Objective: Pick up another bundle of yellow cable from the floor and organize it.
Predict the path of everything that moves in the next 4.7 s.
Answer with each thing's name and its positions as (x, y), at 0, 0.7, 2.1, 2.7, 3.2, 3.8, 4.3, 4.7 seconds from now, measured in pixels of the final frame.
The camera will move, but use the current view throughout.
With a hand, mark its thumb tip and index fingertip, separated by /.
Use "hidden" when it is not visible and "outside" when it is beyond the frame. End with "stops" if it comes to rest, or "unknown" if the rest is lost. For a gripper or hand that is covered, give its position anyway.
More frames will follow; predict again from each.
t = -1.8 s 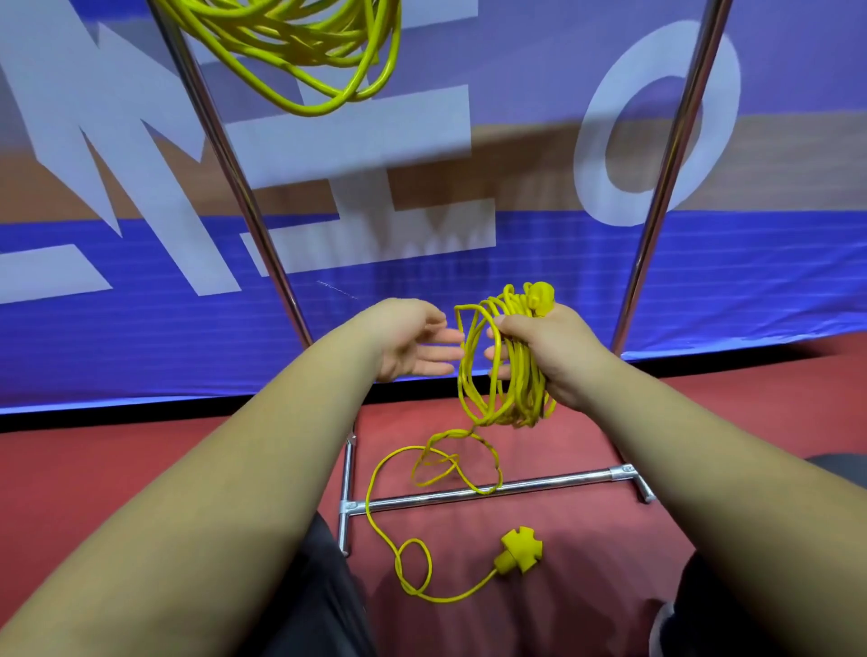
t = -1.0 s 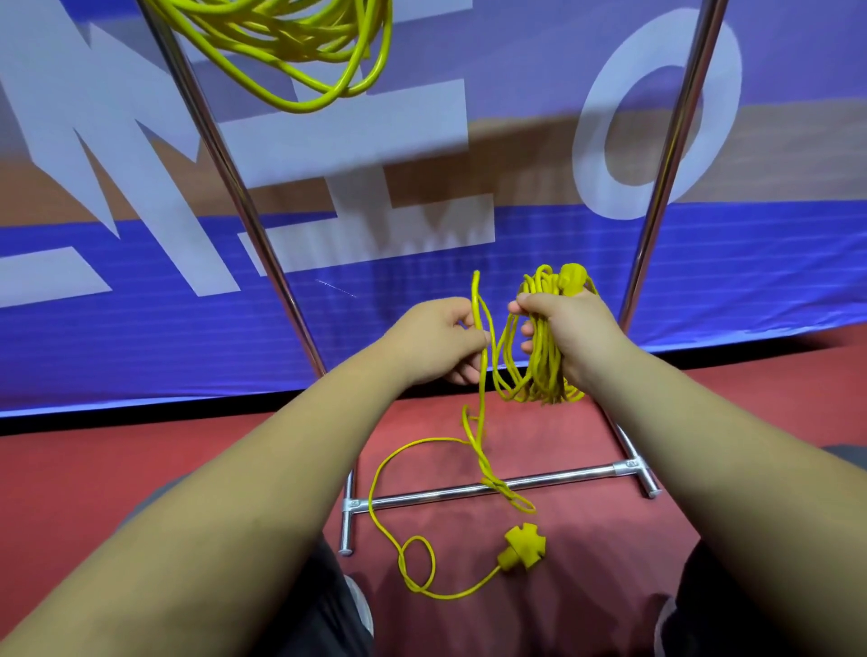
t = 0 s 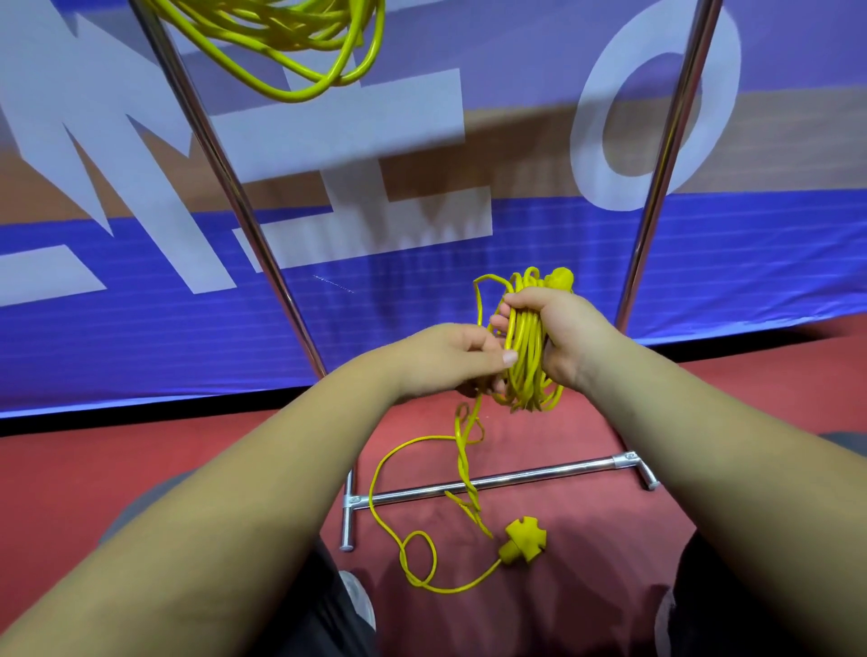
yellow extension cord bundle: (526, 344) (589, 340) (566, 355) (513, 345) (519, 325) (530, 336) (530, 328) (523, 300)
left hand: (512, 358)/(496, 375) (431, 407)/(432, 405) (305, 326)/(303, 330) (476, 448)/(477, 411) (469, 453)/(478, 453) (439, 352)/(426, 379) (409, 368)/(428, 355) (393, 345)/(389, 384)
right hand: (506, 304)/(501, 309) (550, 302)/(559, 312) (551, 315)/(549, 330) (512, 289)/(510, 294) (535, 255)/(528, 259) (497, 323)/(510, 334) (513, 286)/(525, 296) (558, 238)/(556, 245)

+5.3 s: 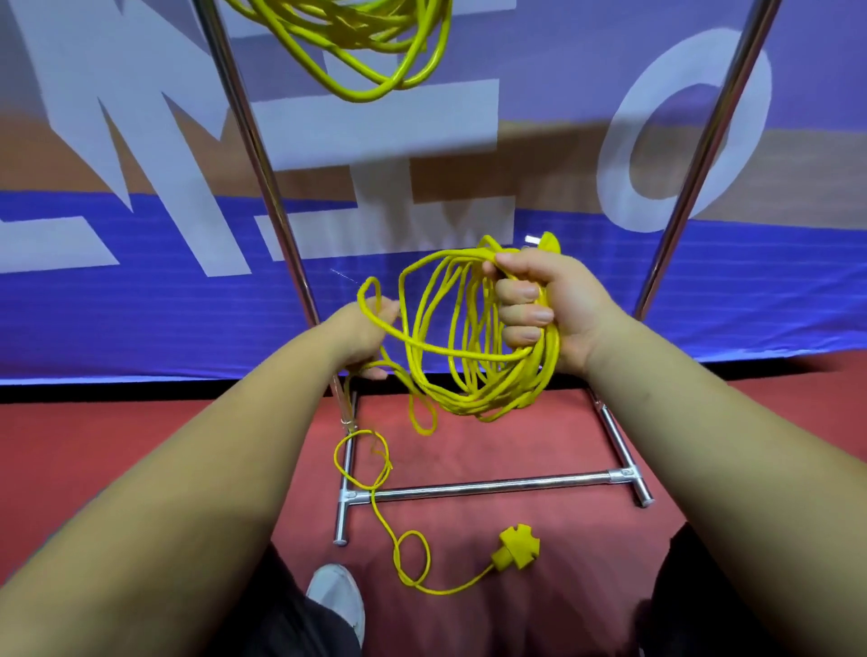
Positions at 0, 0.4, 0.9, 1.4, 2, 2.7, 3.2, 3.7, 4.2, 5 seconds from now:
yellow extension cord bundle: (481, 329) (522, 321) (548, 343) (507, 314) (492, 317) (516, 303) (524, 296) (524, 293) (501, 298) (518, 295)
left hand: (398, 302)/(401, 322) (410, 287)/(441, 254) (410, 277)/(425, 256) (395, 249)/(416, 245) (440, 257)/(458, 246) (483, 311)/(479, 304) (389, 249)/(400, 233) (476, 338)/(500, 332) (461, 301)/(455, 290) (453, 339)/(447, 341)
right hand: (495, 262)/(489, 273) (484, 277)/(489, 284) (504, 301)/(511, 304) (485, 269)/(496, 272) (492, 236)/(492, 259) (501, 246)/(505, 255) (523, 233)/(524, 244) (522, 227)/(525, 241) (509, 223)/(504, 235) (507, 239)/(514, 242)

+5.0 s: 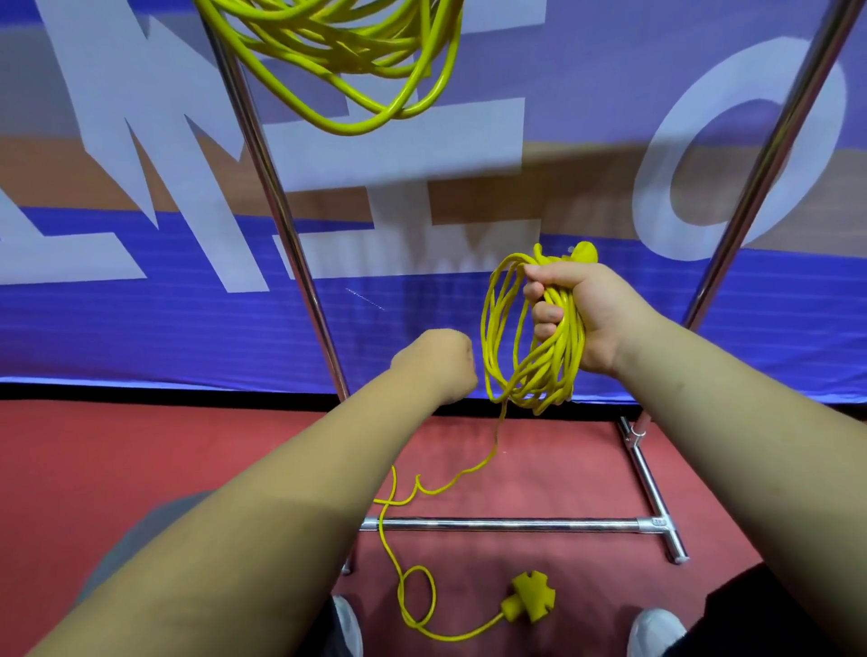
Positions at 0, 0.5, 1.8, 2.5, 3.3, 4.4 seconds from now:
yellow extension cord bundle: (534, 332) (533, 347) (527, 372) (529, 308) (541, 347) (526, 329)
left hand: (463, 374)/(456, 376) (512, 357)/(495, 302) (473, 384)/(461, 395) (417, 499)/(428, 517) (445, 314)/(450, 309) (471, 307)/(454, 307)
right hand: (523, 272)/(530, 276) (553, 321)/(543, 312) (501, 306)/(509, 320) (576, 214)/(563, 240) (504, 284)/(518, 303) (513, 294)/(524, 317)

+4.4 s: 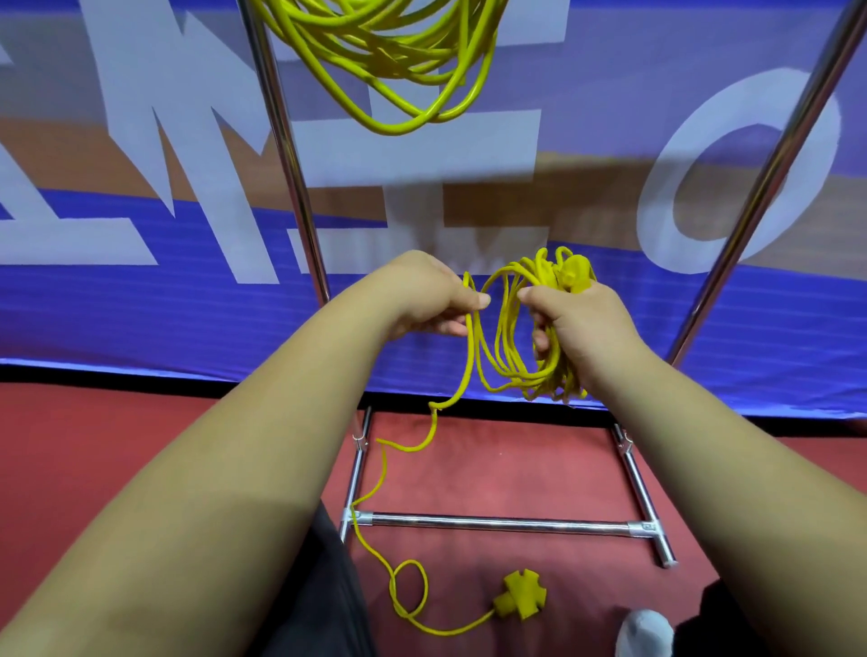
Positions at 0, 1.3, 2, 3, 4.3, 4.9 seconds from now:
yellow extension cord bundle: (536, 328) (537, 327) (540, 334) (528, 352) (564, 374) (490, 373)
left hand: (484, 305)/(467, 305) (439, 453)/(464, 457) (444, 251)/(411, 251) (434, 322)/(430, 326) (460, 312)/(465, 326) (481, 280)/(493, 285)
right hand: (525, 294)/(536, 316) (579, 252)/(580, 270) (570, 262)/(573, 273) (531, 297)/(538, 301) (531, 325)/(536, 339) (500, 318)/(486, 330)

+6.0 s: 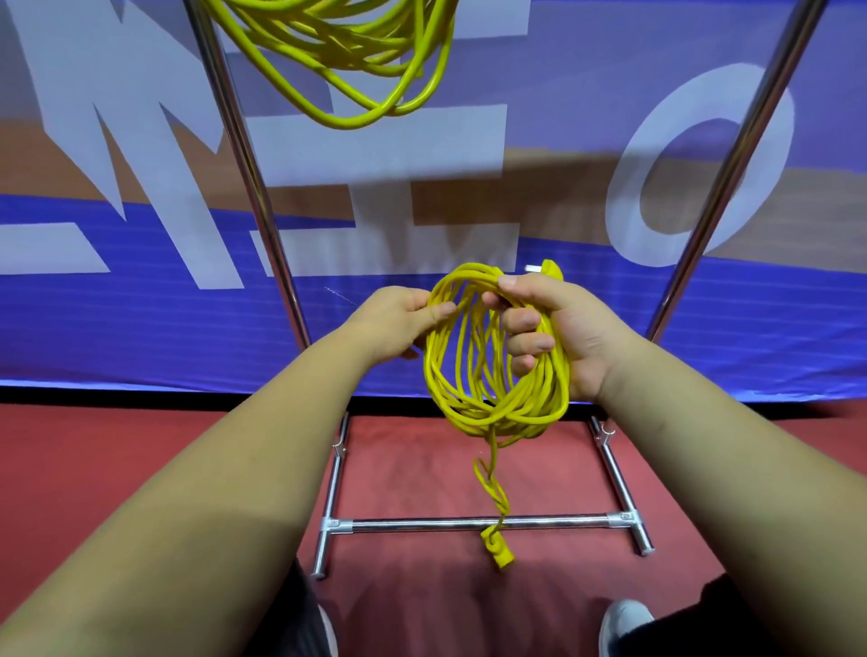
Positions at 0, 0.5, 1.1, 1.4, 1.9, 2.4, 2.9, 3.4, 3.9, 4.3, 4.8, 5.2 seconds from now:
yellow extension cord bundle: (496, 352) (509, 341) (530, 311) (592, 308) (520, 336) (497, 353) (485, 346) (513, 344) (538, 331) (518, 337) (495, 355) (495, 379)
left hand: (453, 302)/(443, 324) (427, 325)/(435, 365) (500, 461)/(504, 468) (462, 393)/(471, 398) (427, 336)/(447, 297) (454, 320)/(445, 328) (440, 289)/(435, 304) (457, 446)/(456, 418) (463, 390)/(461, 389) (474, 339)/(447, 338) (472, 342)/(450, 346) (460, 342)/(427, 382)
right hand: (498, 280)/(489, 301) (527, 266)/(522, 282) (570, 235)/(567, 249) (560, 252)/(572, 277) (471, 311)/(501, 331) (459, 337)/(473, 345) (436, 349)/(454, 336) (482, 323)/(503, 329) (513, 305)/(529, 310) (484, 343)/(502, 333) (473, 346)/(494, 340) (471, 347)/(473, 356)

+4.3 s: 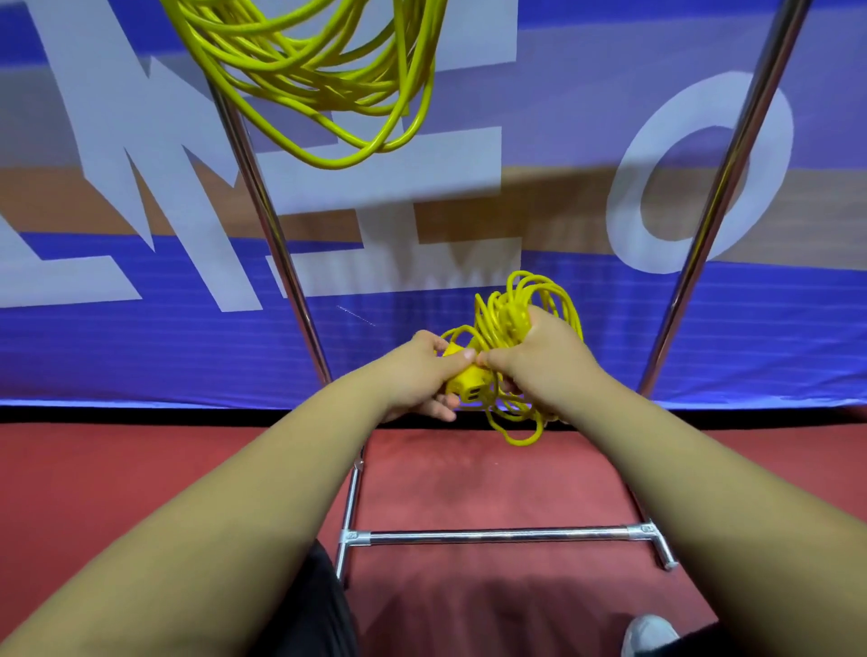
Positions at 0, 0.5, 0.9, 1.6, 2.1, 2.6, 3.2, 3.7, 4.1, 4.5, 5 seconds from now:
yellow extension cord bundle: (518, 350) (496, 368) (496, 391) (482, 393) (485, 399) (496, 399) (501, 384) (530, 385) (505, 364) (528, 367) (513, 403)
left hand: (475, 352)/(450, 352) (473, 356)/(454, 360) (462, 356)/(432, 395) (425, 379)/(410, 408) (426, 404)/(418, 407) (473, 435)/(465, 425) (437, 358)/(437, 369) (401, 362)/(387, 388) (387, 457)/(380, 462) (388, 368)/(391, 368) (420, 344)/(417, 352)
right hand: (484, 357)/(500, 346) (473, 360)/(493, 353) (470, 360)/(473, 370) (466, 340)/(484, 369) (458, 353)/(477, 379) (473, 359)/(484, 380) (505, 351)/(514, 365) (521, 347)/(523, 368) (502, 321)/(505, 336) (512, 332)/(522, 352) (487, 363)/(502, 379)

